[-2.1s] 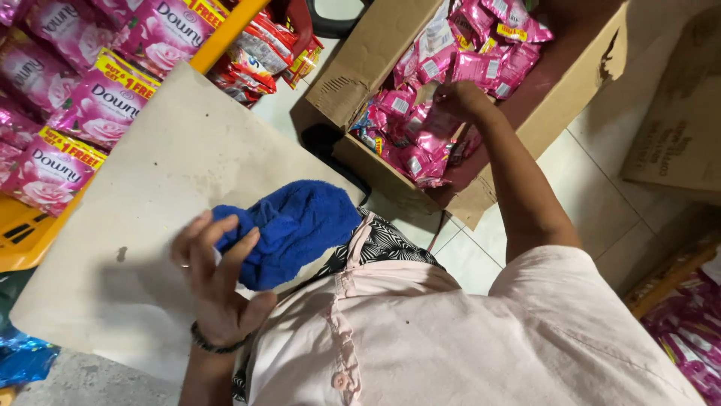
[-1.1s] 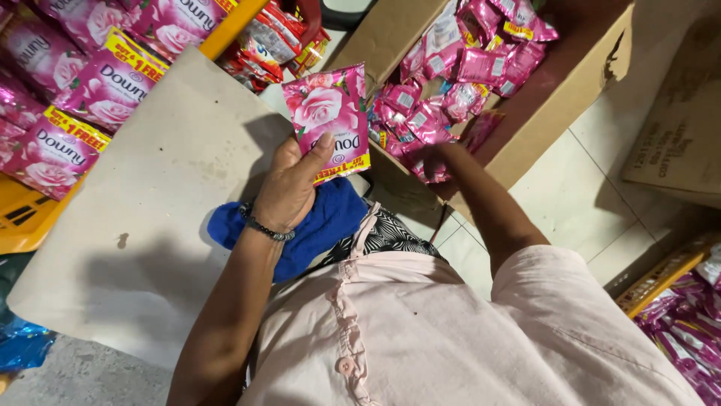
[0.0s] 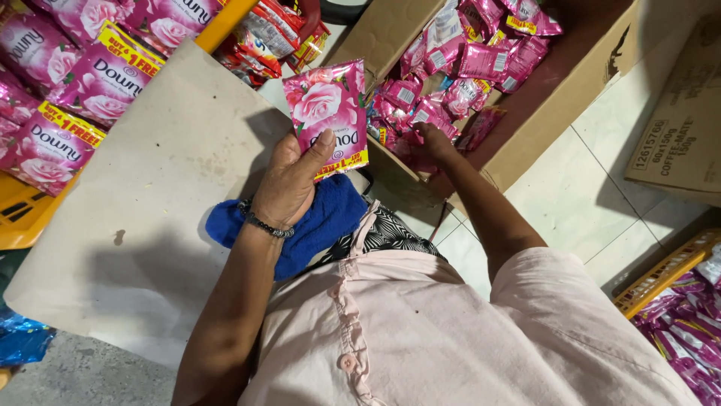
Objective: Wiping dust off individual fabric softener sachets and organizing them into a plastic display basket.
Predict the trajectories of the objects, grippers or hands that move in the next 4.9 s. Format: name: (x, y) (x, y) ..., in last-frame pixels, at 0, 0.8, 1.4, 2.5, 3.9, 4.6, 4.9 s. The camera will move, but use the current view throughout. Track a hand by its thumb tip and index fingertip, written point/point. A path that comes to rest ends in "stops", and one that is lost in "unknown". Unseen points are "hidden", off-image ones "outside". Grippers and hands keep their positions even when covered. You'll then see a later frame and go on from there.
blue cloth: (304, 223) (304, 223) (304, 223) (304, 223) (173, 188) (117, 243) (107, 159)
pink Downy sachet: (328, 118) (319, 120) (204, 95) (91, 222) (163, 208) (96, 221) (173, 218)
pink Downy sachet: hidden hidden outside (141, 186) hidden hidden (35, 401)
pink Downy sachet: hidden (422, 133) (340, 144) (135, 273) outside stops
left hand: (326, 139)/(330, 122) (316, 139)/(321, 122) (175, 123)/(196, 102) (76, 245)/(73, 222) (119, 225)/(158, 191) (47, 258)/(85, 225) (138, 228)/(147, 194)
right hand: (414, 128)/(406, 133) (428, 120)/(430, 111) (468, 2)/outside (220, 133)/(224, 134) (205, 216)/(161, 190) (130, 257)/(87, 257) (138, 170)/(97, 173)

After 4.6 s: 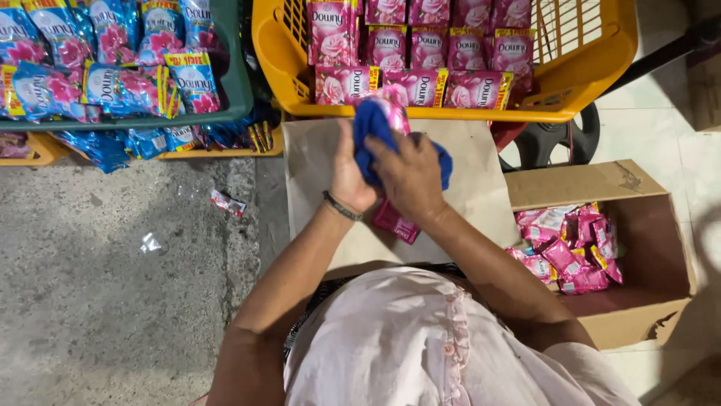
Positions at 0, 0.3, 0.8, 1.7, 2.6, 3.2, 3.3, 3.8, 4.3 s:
blue cloth: (389, 144) (427, 107) (496, 175) (423, 199) (511, 169) (465, 193) (462, 196) (466, 158) (416, 183)
pink Downy sachet: (386, 126) (403, 160) (333, 121) (415, 141) (413, 143) (419, 146) (422, 141) (409, 163) (410, 139)
left hand: (341, 120)/(378, 123) (388, 148)/(401, 137) (314, 118)/(326, 108) (411, 140)/(399, 128) (403, 156)/(403, 132) (431, 144)/(438, 113) (427, 128)/(426, 106) (385, 133)/(423, 137) (385, 125)/(425, 143)
right hand: (375, 157)/(367, 137) (427, 124)/(419, 108) (495, 153)/(488, 136) (441, 156)/(439, 149) (526, 148)/(521, 135) (453, 179)/(450, 146) (459, 169)/(452, 145) (458, 136)/(458, 107) (401, 191)/(391, 178)

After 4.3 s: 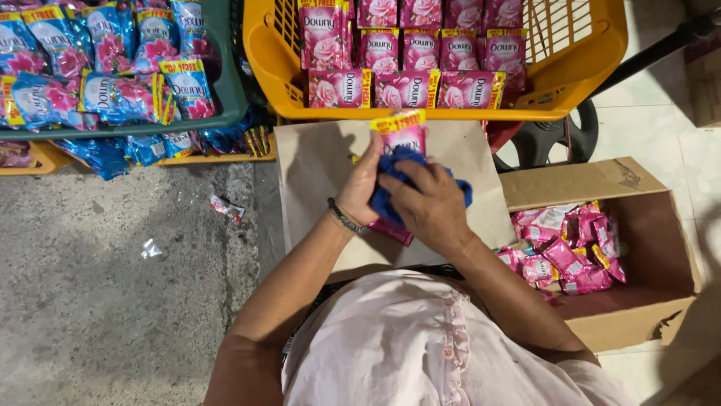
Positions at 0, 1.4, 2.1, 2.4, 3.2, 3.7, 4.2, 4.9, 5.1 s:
blue cloth: (408, 184) (461, 168) (459, 171) (464, 174) (437, 199) (437, 198) (440, 196) stops
pink Downy sachet: (400, 141) (375, 37) stops
pink Downy sachet: (369, 165) (369, 165) (369, 165) (369, 165) (373, 188) (384, 179) (367, 170) (365, 167) (353, 162)
left hand: (375, 127)/(416, 145) (359, 36)/(351, 8) (369, 47)/(393, 17) (397, 92)/(398, 87) (380, 182)/(373, 166) (381, 171)/(390, 162) (334, 140)/(358, 142) (344, 143)/(354, 143) (344, 158)/(339, 143)
right hand: (393, 192)/(382, 179) (455, 163)/(455, 137) (455, 162)/(456, 136) (464, 160)/(463, 139) (423, 216)/(428, 173) (429, 209)/(428, 175) (436, 201)/(436, 170) stops

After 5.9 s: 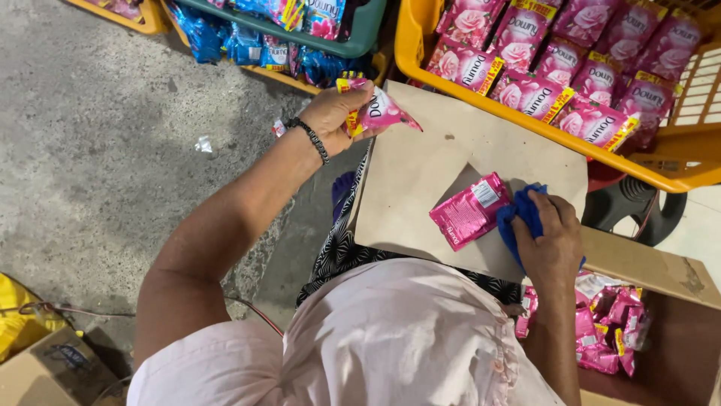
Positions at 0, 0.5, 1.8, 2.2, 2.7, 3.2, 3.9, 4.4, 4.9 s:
blue cloth: (524, 220) (508, 229) (536, 234) (536, 234) (536, 234) (536, 234) (536, 234) (536, 234) (486, 219)
pink Downy sachet: (375, 109) (447, 112) (628, 193) (676, 249) (623, 239) (589, 211) (571, 208) stops
pink Downy sachet: (470, 210) (470, 210) (470, 210) (470, 210) (470, 210) (470, 210) (470, 210) (470, 210) (444, 227)
left hand: (371, 85)/(368, 90) (446, 84)/(448, 90) (647, 175)/(628, 193) (617, 185)/(598, 210) (484, 142)/(488, 155) (442, 138)/(448, 150) (474, 141)/(478, 153) (470, 175)/(466, 168) (452, 226)/(449, 206)
right hand: (514, 218)/(529, 190) (494, 238)/(507, 204) (656, 201)/(652, 207) outside/(716, 254) (656, 246)/(650, 240) (610, 214)/(610, 211) (591, 254)/(594, 250) (636, 230)/(644, 236) (481, 247)/(501, 212)

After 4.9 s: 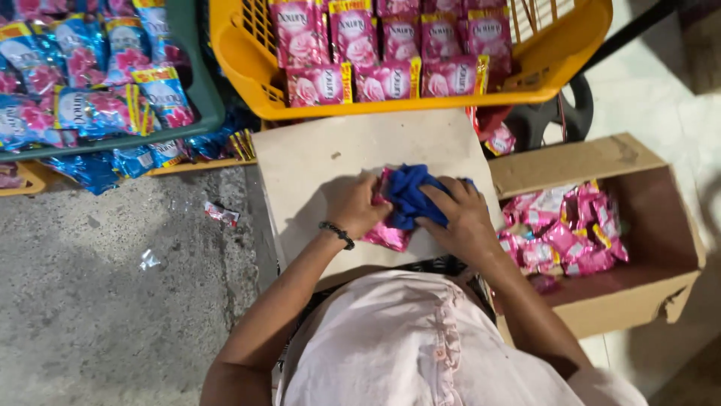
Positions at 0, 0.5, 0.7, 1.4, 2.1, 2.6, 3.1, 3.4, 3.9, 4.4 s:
blue cloth: (415, 194) (492, 152) (388, 185) (347, 185) (411, 133) (371, 174) (393, 209) (426, 148) (384, 154) (423, 136)
pink Downy sachet: (385, 217) (378, 183) (371, 179) (362, 164) (345, 167) (349, 173) (330, 163) (335, 157) (353, 172) (347, 157)
left hand: (392, 212)/(382, 195) (372, 176)/(385, 177) (346, 156)/(377, 167) (300, 160)/(342, 157) (320, 158)/(339, 147) (323, 162)/(347, 153) (314, 160)/(320, 148) (323, 163)/(326, 149) (342, 173)/(357, 164) (325, 153)/(355, 146)
right hand: (420, 222)/(420, 185) (476, 166)/(500, 134) (398, 204)/(402, 175) (347, 204)/(346, 176) (406, 155)/(408, 123) (374, 204)/(362, 186) (403, 226)/(391, 206) (426, 170)/(429, 139) (382, 164)/(390, 136) (407, 161)/(423, 134)

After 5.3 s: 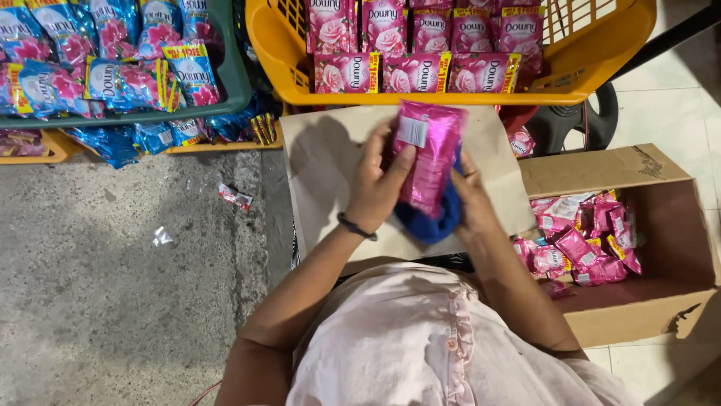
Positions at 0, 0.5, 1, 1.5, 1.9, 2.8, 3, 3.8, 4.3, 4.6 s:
blue cloth: (434, 214) (399, 166) (457, 127) (369, 169) (451, 162) (370, 184) (404, 200) (443, 196) (457, 183) (470, 148)
pink Downy sachet: (426, 156) (372, 166) (382, 161) (360, 140) (343, 136) (330, 155) (329, 149) (381, 181) (399, 175) (416, 125)
left hand: (409, 149)/(401, 125) (339, 150)/(405, 125) (344, 136)/(392, 119) (310, 130)/(361, 105) (283, 115)/(334, 87) (283, 131)/(326, 102) (269, 129)/(311, 98) (359, 177)/(362, 149) (408, 155)/(421, 140) (428, 91)/(436, 86)
right hand: (443, 163)/(450, 137) (395, 188)/(402, 159) (446, 140)/(466, 110) (369, 199)/(363, 173) (450, 174)/(456, 148) (375, 210)/(372, 188) (408, 202)/(412, 175) (434, 207)/(434, 163) (452, 202)/(448, 158) (457, 155)/(470, 115)

